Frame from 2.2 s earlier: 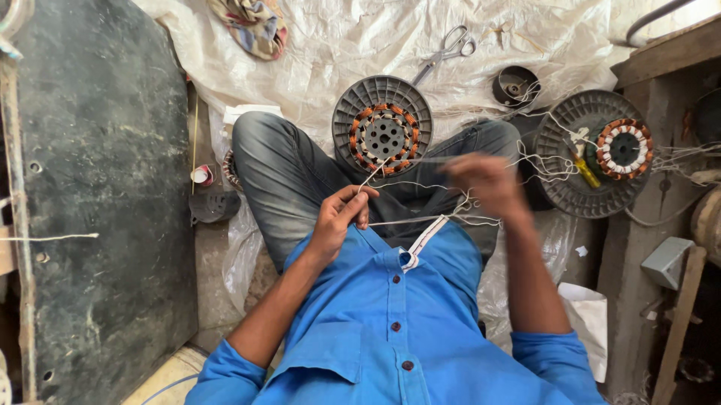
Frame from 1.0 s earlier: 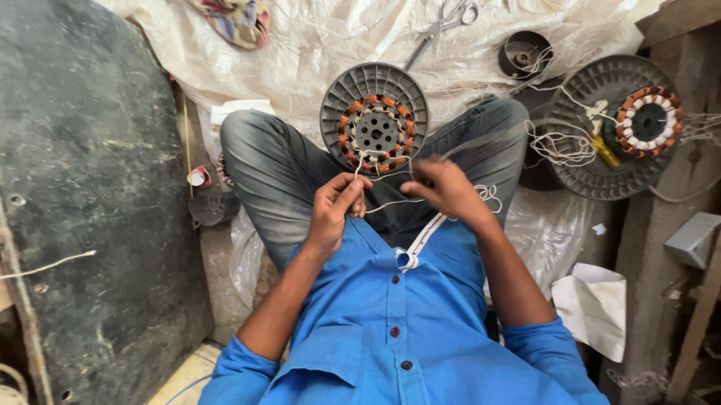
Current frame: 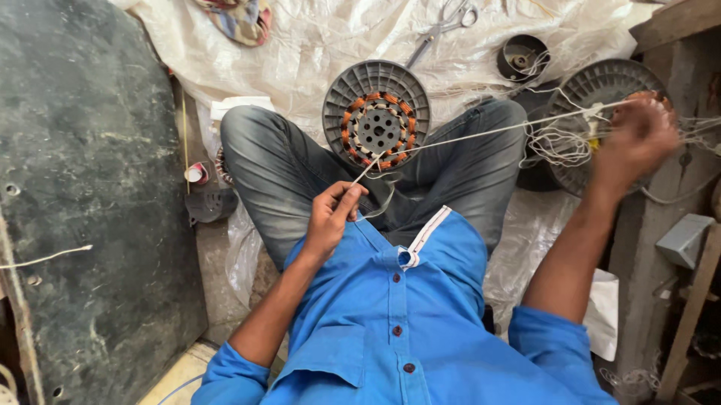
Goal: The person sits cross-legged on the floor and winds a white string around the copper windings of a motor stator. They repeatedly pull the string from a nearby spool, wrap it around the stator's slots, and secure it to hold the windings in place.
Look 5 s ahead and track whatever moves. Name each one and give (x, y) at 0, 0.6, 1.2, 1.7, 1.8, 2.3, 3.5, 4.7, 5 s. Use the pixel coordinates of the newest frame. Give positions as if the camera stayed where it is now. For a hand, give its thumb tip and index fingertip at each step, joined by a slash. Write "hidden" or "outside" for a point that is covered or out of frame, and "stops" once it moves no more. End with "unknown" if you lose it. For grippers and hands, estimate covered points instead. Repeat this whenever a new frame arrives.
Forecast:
white string: (473, 136) (448, 151) (465, 143) (465, 146) (462, 150) (480, 165) (496, 157) (499, 172) (499, 175)
left hand: (356, 189)/(367, 195) (372, 200)/(385, 206) (368, 195)/(379, 201) (380, 199)/(383, 190) (379, 191)/(385, 181) (426, 176)/(429, 160) (378, 173)/(378, 151) stops
right hand: (618, 106)/(603, 112) (466, 134)/(483, 127) (538, 120)/(558, 106) (510, 134)/(504, 139) (492, 138)/(495, 136) (395, 180)/(398, 169) (385, 136)/(392, 125) (390, 196)/(387, 191) (374, 220)/(370, 207)

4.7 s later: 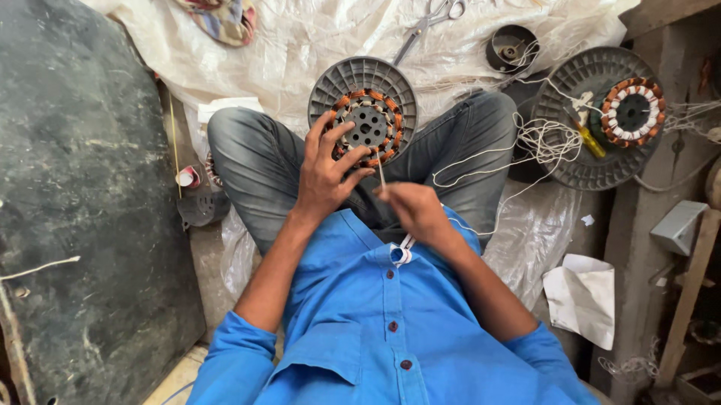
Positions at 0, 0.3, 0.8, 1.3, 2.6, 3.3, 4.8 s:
white string: (490, 169) (489, 172) (488, 171) (476, 171) (376, 235) (362, 222) (323, 151)
left hand: (372, 174)/(367, 153) (367, 175)/(364, 155) (368, 188)/(371, 175) (372, 239)/(367, 233) (361, 255)/(366, 218) (351, 235)/(356, 213) (199, 114)/(184, 105)
right hand: (381, 196)/(378, 191) (366, 221)/(361, 208) (350, 221)/(362, 212) (409, 236)/(408, 230) (389, 245)/(393, 234) (375, 225)/(375, 219) (425, 185)/(426, 179)

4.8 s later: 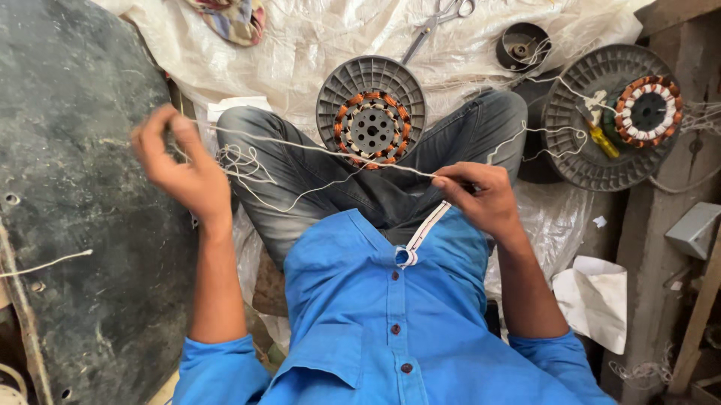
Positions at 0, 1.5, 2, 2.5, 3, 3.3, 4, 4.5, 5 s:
white string: (327, 152) (263, 176) (292, 196) (249, 176) (257, 181) (257, 181) (252, 177) stops
left hand: (204, 117)/(188, 108) (370, 220)/(360, 178) (376, 231)/(372, 227) (340, 179)/(338, 169) (366, 198)/(362, 190) (379, 196)/(376, 186) (369, 171)/(362, 167) (363, 174)/(359, 164) (363, 172)/(358, 163)
right hand: (429, 185)/(430, 179) (401, 219)/(397, 212) (439, 182)/(436, 172) (386, 209)/(372, 200) (426, 184)/(416, 170) (386, 203)/(386, 183) (394, 152)/(396, 148) (391, 134)/(392, 128) (379, 134)/(384, 126)

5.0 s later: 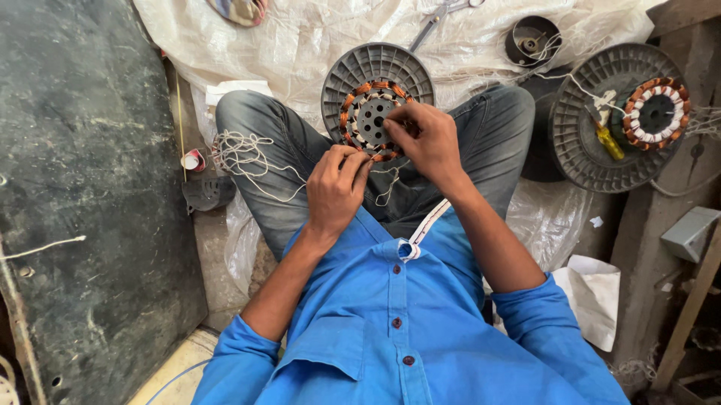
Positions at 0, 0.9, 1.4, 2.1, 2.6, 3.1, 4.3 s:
white string: (254, 164) (284, 174) (298, 182) (365, 154) (367, 161) (375, 159) (380, 159)
left hand: (370, 163)/(365, 154) (393, 192)/(396, 192) (404, 227)/(409, 228) (339, 169)/(365, 176) (357, 178)/(374, 187) (368, 184)/(370, 179) (380, 185)/(379, 179)
right hand: (387, 125)/(392, 116) (373, 281)/(351, 267) (409, 261)/(403, 255) (591, 111)/(612, 96) (506, 143)/(494, 160) (536, 145)/(530, 133) (461, 166)/(489, 128)

